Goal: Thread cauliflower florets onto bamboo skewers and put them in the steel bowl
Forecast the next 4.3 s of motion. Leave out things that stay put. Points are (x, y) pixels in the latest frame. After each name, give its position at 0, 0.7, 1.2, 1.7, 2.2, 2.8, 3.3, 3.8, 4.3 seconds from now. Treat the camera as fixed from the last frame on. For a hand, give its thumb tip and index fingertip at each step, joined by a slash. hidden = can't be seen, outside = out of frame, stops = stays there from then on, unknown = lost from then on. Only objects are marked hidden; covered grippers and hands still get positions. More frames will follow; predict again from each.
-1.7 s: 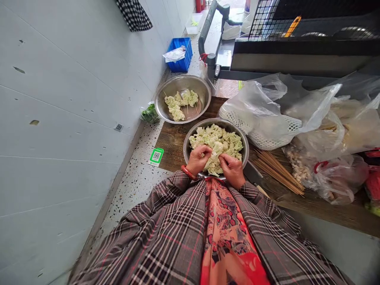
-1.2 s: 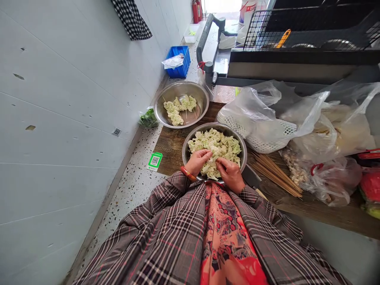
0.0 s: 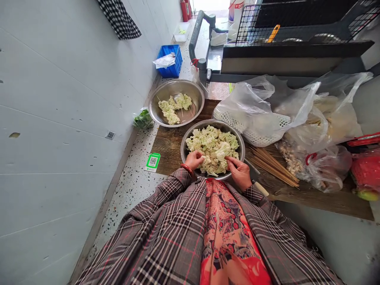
bamboo skewer with pale vegetable pieces: (222, 154) (213, 158) (214, 158) (217, 157) stops
pale green vegetable piece: (202, 159) (196, 147) (197, 145) (200, 144) (201, 145) (201, 146) (205, 147) stops
left hand: (205, 159)/(202, 158) (192, 143)/(193, 144) (200, 148)/(197, 141) (202, 148)/(197, 143) (205, 150)/(201, 145) (207, 150)/(202, 146) (204, 146)/(201, 146) (206, 148)/(203, 149) (208, 150)/(203, 150)
right hand: (228, 161)/(224, 158) (220, 166)/(215, 163) (222, 166)/(218, 163) (224, 165)/(220, 162) stops

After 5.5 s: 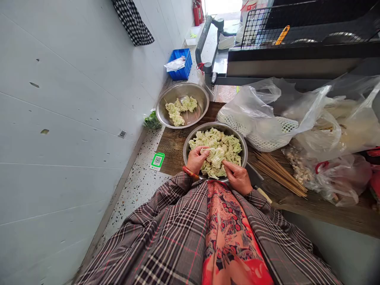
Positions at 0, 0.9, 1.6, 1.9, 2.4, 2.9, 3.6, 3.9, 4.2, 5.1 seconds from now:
pale green vegetable piece: (208, 150) (208, 154) (211, 155) (213, 156) (214, 155) (214, 152) (216, 154) (217, 154) (211, 148) (216, 157)
right hand: (225, 168)/(219, 162) (226, 171)/(221, 166) (226, 170)/(221, 166) (225, 170)/(221, 165) (223, 167)/(218, 163) (222, 166)/(218, 162) (222, 169)/(217, 168) (221, 165)/(219, 171) (220, 163)/(215, 160) (222, 168)/(219, 167)

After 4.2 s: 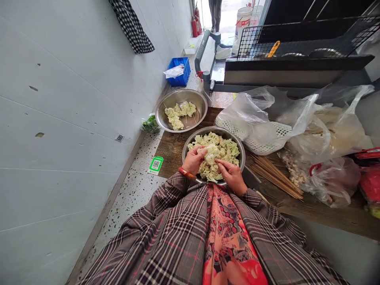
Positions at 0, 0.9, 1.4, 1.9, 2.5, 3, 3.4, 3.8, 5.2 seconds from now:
bamboo skewer with pale vegetable pieces: (211, 157) (216, 165) (227, 162) (225, 164) (213, 166) (213, 166) (214, 166) (215, 165) (215, 160)
pale green vegetable piece: (211, 150) (215, 159) hidden hidden hidden hidden hidden hidden hidden
pale green vegetable piece: hidden hidden hidden hidden (200, 149) (203, 153) (204, 149) (205, 148) (213, 152)
left hand: (208, 151)/(208, 150) (209, 157)/(210, 158) (201, 166)/(203, 165) unknown
right hand: (219, 165)/(214, 163) (221, 171)/(218, 170) (229, 170)/(227, 169) (228, 173)/(224, 172) (218, 175)/(215, 172) (217, 174)/(214, 172) (220, 174)/(216, 171) (220, 172)/(216, 171) (220, 167)/(217, 166)

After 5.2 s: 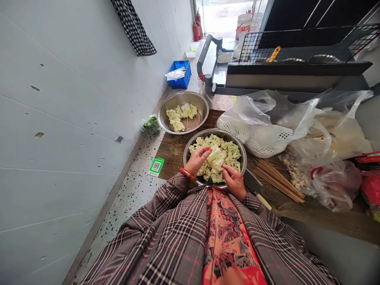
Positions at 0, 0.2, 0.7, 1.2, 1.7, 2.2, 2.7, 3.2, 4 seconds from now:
bamboo skewer with pale vegetable pieces: (217, 162) (216, 161) (218, 162) (219, 159) (221, 159) (231, 151) (241, 155) (237, 158) (224, 161)
left hand: (210, 152)/(211, 150) (212, 154)/(212, 152) (215, 155)/(212, 156) (216, 152)/(214, 153) (217, 152)/(214, 155) (212, 146)/(213, 145) (210, 160)/(209, 160) (222, 165)/(227, 166) (207, 148)/(202, 142)
right hand: (222, 169)/(219, 168) (221, 170)/(217, 169) (223, 169)/(219, 169) (223, 168)/(218, 166) (227, 168)/(221, 167) (236, 161)/(231, 160) (246, 165)/(242, 164) (242, 166)/(238, 166) (230, 170)/(226, 170)

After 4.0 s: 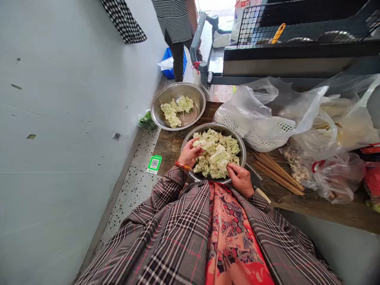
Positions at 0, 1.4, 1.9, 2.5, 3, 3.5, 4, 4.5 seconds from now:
bamboo skewer with pale vegetable pieces: (221, 159) (218, 163) (218, 162) (218, 158) (234, 157) (227, 157) (222, 158) (220, 162)
left hand: (203, 147)/(199, 140) (204, 153)/(199, 148) (205, 155)/(202, 147) (201, 149)/(200, 146) (210, 161)/(214, 160) (215, 165)/(216, 166) (204, 146)/(201, 144) (204, 146)/(201, 146)
right hand: (228, 168)/(224, 168) (225, 171)/(221, 171) (225, 171)/(221, 171) (226, 169)/(222, 170) (240, 166)/(236, 166) (234, 168)/(229, 169) (230, 169)/(226, 169) (228, 171)/(223, 172)

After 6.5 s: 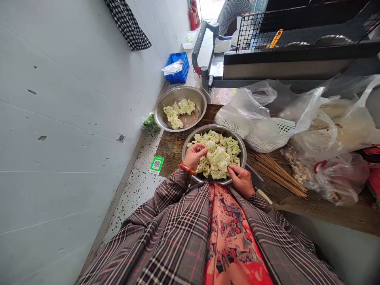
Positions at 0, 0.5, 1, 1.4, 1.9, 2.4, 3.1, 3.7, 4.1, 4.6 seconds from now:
bamboo skewer with pale vegetable pieces: (221, 160) (221, 160) (218, 157) (216, 159) (217, 159) (216, 159) (229, 153) (235, 156) stops
left hand: (209, 150)/(206, 149) (209, 152)/(206, 152) (207, 150)/(208, 149) (208, 151)/(208, 152) (211, 154)/(209, 156) (212, 151)/(211, 153) (198, 149)/(200, 151) (193, 149)/(194, 151) (213, 169)/(215, 168) (209, 160)/(208, 161)
right hand: (229, 169)/(225, 169) (228, 169)/(225, 170) (227, 167)/(224, 168) (224, 168)/(221, 169) (224, 169)/(221, 170) (224, 167)/(220, 170) (234, 164)/(230, 164) (240, 166)/(236, 165) stops

